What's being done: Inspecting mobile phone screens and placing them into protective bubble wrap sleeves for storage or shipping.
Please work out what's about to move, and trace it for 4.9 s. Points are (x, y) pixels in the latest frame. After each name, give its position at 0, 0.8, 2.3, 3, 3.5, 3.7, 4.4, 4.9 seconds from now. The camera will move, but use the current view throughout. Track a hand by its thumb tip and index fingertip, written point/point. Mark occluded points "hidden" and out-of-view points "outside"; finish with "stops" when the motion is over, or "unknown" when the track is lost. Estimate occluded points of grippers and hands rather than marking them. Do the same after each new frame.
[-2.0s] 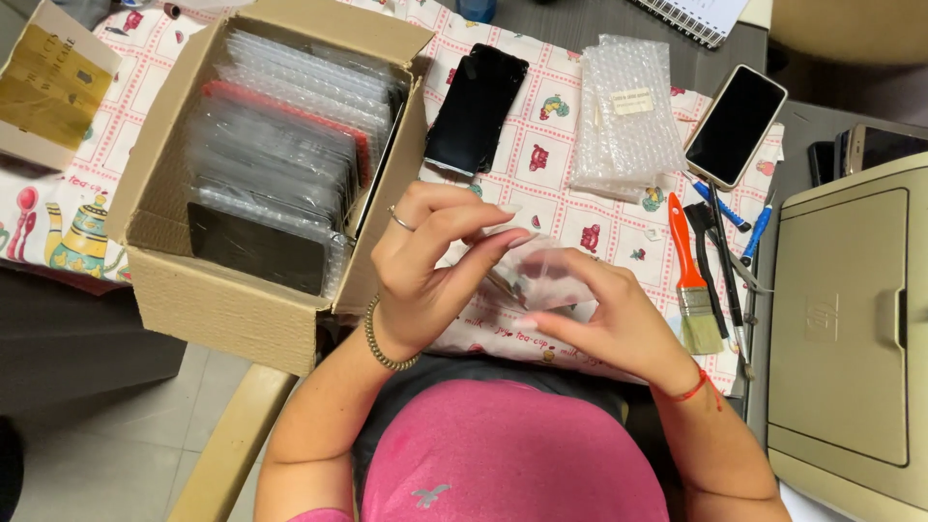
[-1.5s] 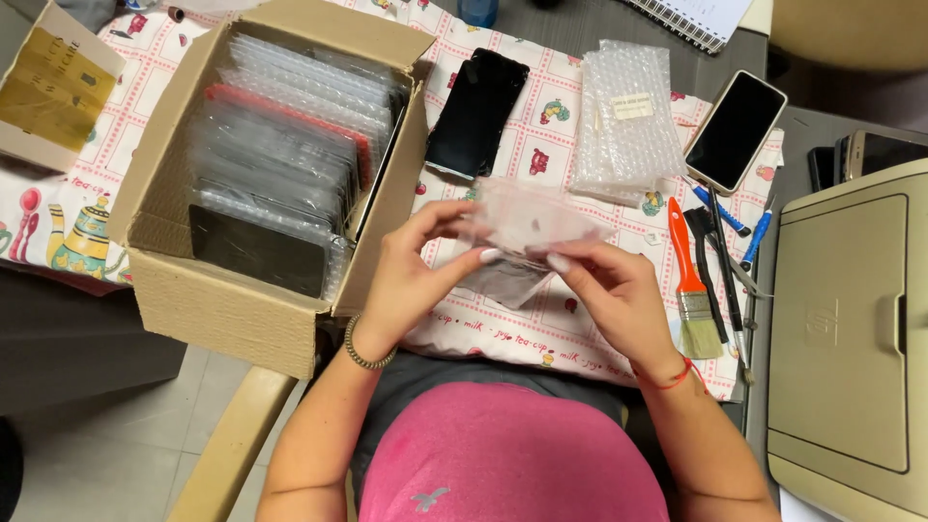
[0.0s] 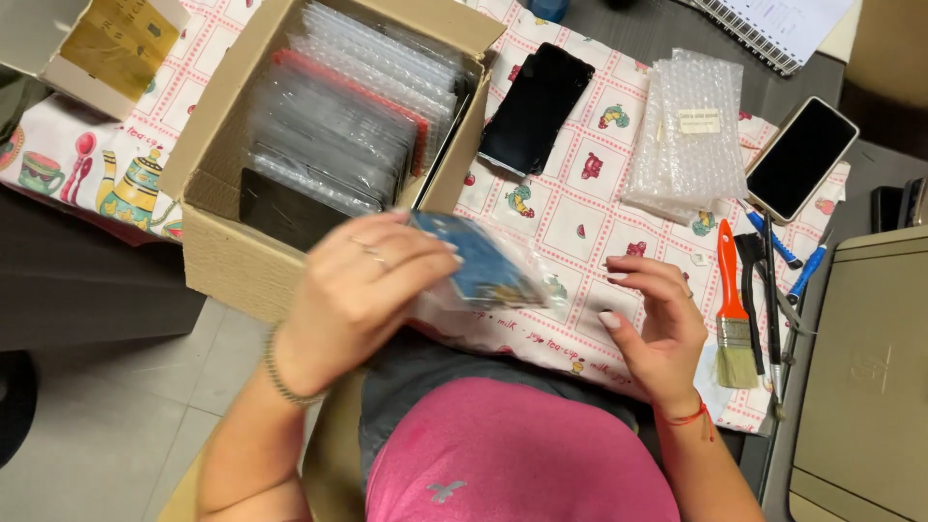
gold-framed phone screen in clear plastic bag: (478, 264) (332, 243) (305, 224) stops
bubble wrap sleeve: (702, 128) (702, 128) (660, 228) (643, 250) (619, 246) (624, 239) (607, 230) (606, 230)
black phone screen: (536, 109) (536, 109) (536, 109) (581, 126) (873, 152) (839, 149) (729, 176) (633, 223)
left hand: (436, 269)/(459, 267) (290, 199)/(321, 187) (632, 258)/(703, 206) (609, 268)/(698, 218) (604, 244)/(682, 237) (622, 234)/(676, 228) (615, 221)/(662, 211) (612, 231)/(670, 213)
right hand: (606, 308)/(620, 278) (678, 243)/(693, 235) (538, 150)/(555, 185) (587, 150)/(589, 175) (805, 191)/(778, 193) (782, 187)/(769, 189) (695, 214)/(686, 197) (718, 211)/(669, 202)

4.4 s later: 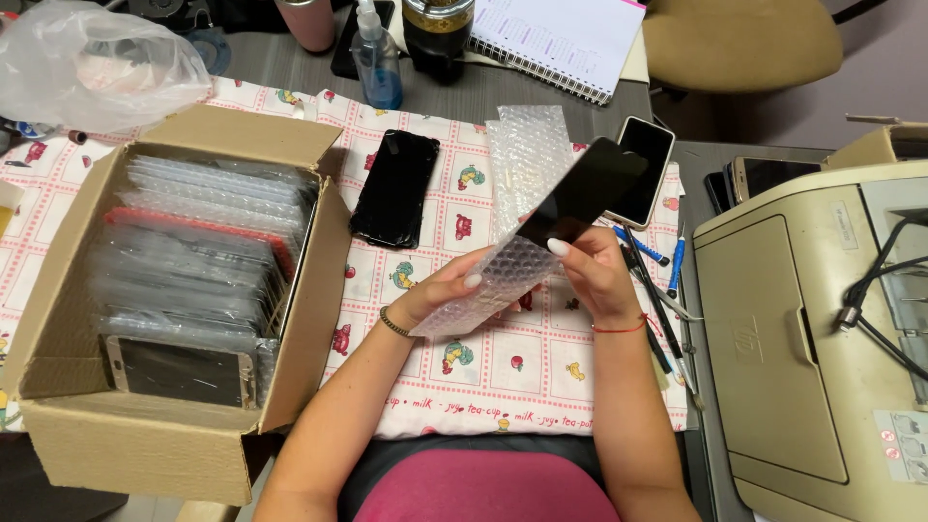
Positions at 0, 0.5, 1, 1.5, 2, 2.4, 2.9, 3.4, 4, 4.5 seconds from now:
bubble wrap sleeve: (486, 287) (481, 289) (476, 274) (197, 290) (148, 371) (153, 363) stops
black phone screen: (566, 215) (495, 280) (474, 275) (190, 294) (151, 371) (153, 364) stops
bubble wrap sleeve: (534, 157) (534, 157) (534, 157) (534, 157) (534, 157) (534, 157) (530, 168) (453, 193) (344, 203) (316, 203)
left hand: (479, 283)/(525, 258) (477, 294)/(531, 259) (445, 254)/(509, 256) (462, 217)/(505, 224) (459, 236)/(480, 214) (437, 224)/(447, 205) (433, 226)/(442, 206) (422, 215)/(459, 196) (288, 198)/(386, 151) (254, 206)/(344, 144)
right hand: (552, 253)/(540, 240) (557, 253)/(518, 255) (503, 283)/(501, 252) (199, 263)/(189, 237) (103, 349)/(88, 323) (455, 200)/(451, 150) (524, 218)/(558, 173) (495, 241)/(494, 234) (427, 227)/(425, 224) (399, 222)/(415, 231)

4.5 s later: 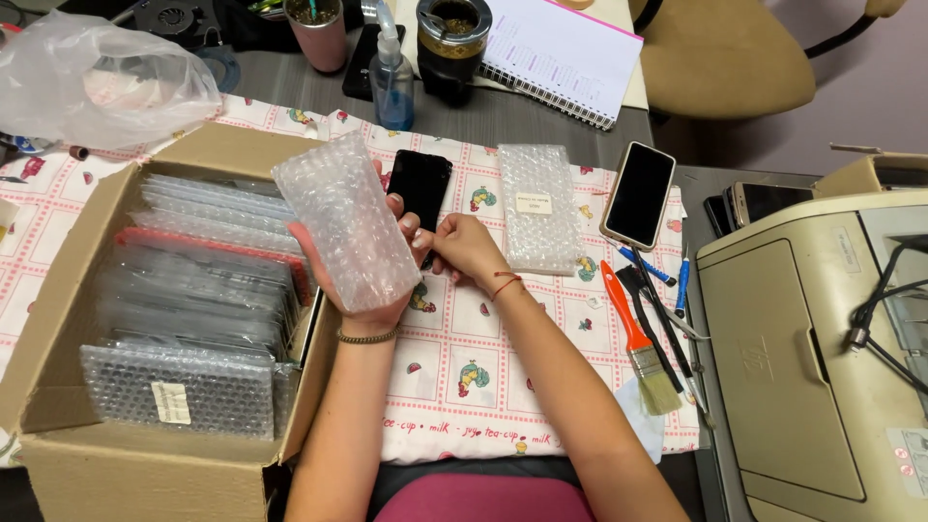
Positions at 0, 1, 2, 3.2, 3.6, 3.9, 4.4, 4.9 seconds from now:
bubble wrap sleeve: (348, 223) (421, 224) (355, 201) (366, 206) (379, 207) (400, 212) (411, 214) (421, 217)
cracked black phone screen: (418, 196) (561, 277) (495, 284) (482, 270) (503, 274) (503, 295) (493, 333) (491, 324)
left hand: (290, 226)/(378, 166) (385, 228)/(430, 185) (311, 206)/(368, 164) (332, 208)/(385, 176) (340, 204)/(391, 174) (363, 210)/(414, 182) (379, 217)/(429, 187) (403, 224)/(444, 192)
right hand: (420, 241)/(434, 250) (613, 297)/(599, 305) (539, 304)/(524, 310) (479, 321)/(511, 288) (510, 305)/(539, 269) (516, 289)/(516, 287) (527, 328)/(513, 319) (520, 326)/(504, 296)

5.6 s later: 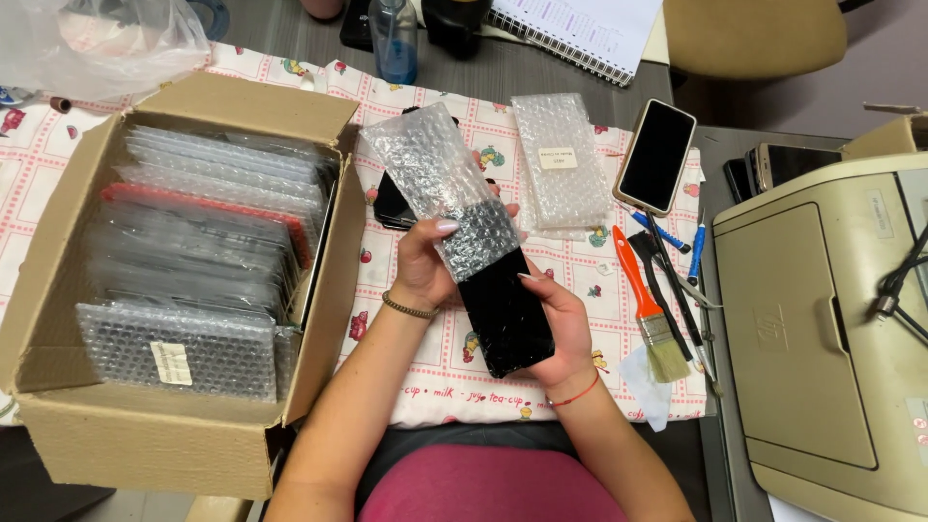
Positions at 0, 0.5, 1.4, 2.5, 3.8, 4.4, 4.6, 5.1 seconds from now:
bubble wrap sleeve: (441, 190) (455, 189) (469, 258) (502, 301) (160, 339) (180, 342) stops
cracked black phone screen: (496, 290) (499, 286) (530, 323) (532, 311) (168, 339) (182, 345) stops
bubble wrap sleeve: (558, 160) (558, 160) (558, 160) (558, 160) (558, 160) (558, 160) (558, 160) (545, 186)
left hand: (453, 230)/(488, 171) (465, 238)/(501, 176) (443, 227)/(439, 176) (463, 271)/(480, 268) (417, 422)/(430, 393) (453, 361)/(465, 339) (480, 325)/(490, 309) (525, 261)/(511, 234)
right hand: (521, 282)/(498, 240) (507, 271)/(496, 237) (571, 268)/(518, 267) (553, 358)/(594, 310) (189, 337)/(178, 305) (540, 214)/(558, 156) (576, 233)/(583, 189) (587, 230)/(579, 228)

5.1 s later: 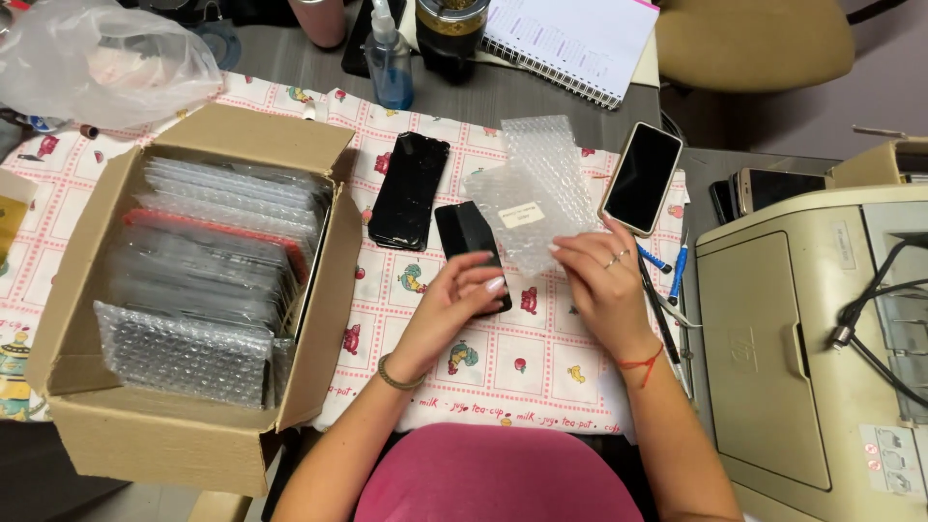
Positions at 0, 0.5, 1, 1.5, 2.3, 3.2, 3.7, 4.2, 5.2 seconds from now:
black phone screen: (468, 244) (468, 244) (470, 247) (542, 288) (529, 345) (480, 323) (448, 319) (393, 310) (170, 341)
bubble wrap sleeve: (519, 216) (482, 371) (447, 333) (442, 339) (441, 336) (445, 318) (420, 313) (390, 307) (159, 338)
left hand: (499, 287)/(492, 258) (475, 414)/(514, 305) (484, 386)/(446, 271) (449, 355)/(441, 299) (457, 354)/(463, 289) (443, 374)/(374, 268) (454, 329)/(383, 271) (457, 332)/(382, 273) (127, 373)/(92, 303)
right hand: (560, 256)/(552, 255) (519, 366)/(499, 367) (461, 303)/(502, 265) (577, 262)/(583, 274) (570, 315)/(555, 298) (520, 309)/(500, 285) (430, 367)/(431, 279) (417, 414)/(382, 358) (214, 358)/(226, 332)

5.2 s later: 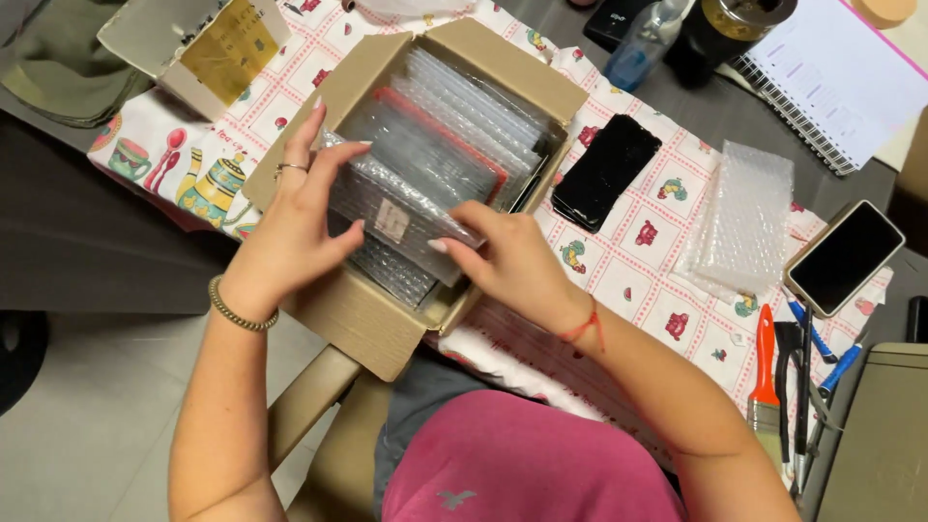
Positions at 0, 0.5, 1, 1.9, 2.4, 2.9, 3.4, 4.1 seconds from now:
black phone screen: (402, 213) (396, 244) (390, 252) (387, 255) (400, 254) (404, 246) (409, 248) (405, 239)
bubble wrap sleeve: (394, 207) (393, 243) (387, 252) (384, 255) (397, 254) (404, 246) (409, 248) (405, 239)
left hand: (357, 225)/(367, 153) (363, 240)/(395, 220) (330, 260)/(371, 250) (346, 259)/(385, 229) (363, 238)/(386, 235) (367, 246)/(402, 180) (365, 255)/(435, 173) (367, 250)/(430, 163)
right hand: (437, 245)/(448, 226) (436, 220)/(439, 245) (453, 256)/(445, 256) (437, 288)/(432, 274) (440, 274)/(443, 266) (448, 258)/(446, 240) (467, 173)/(478, 166) (469, 169)/(476, 151)

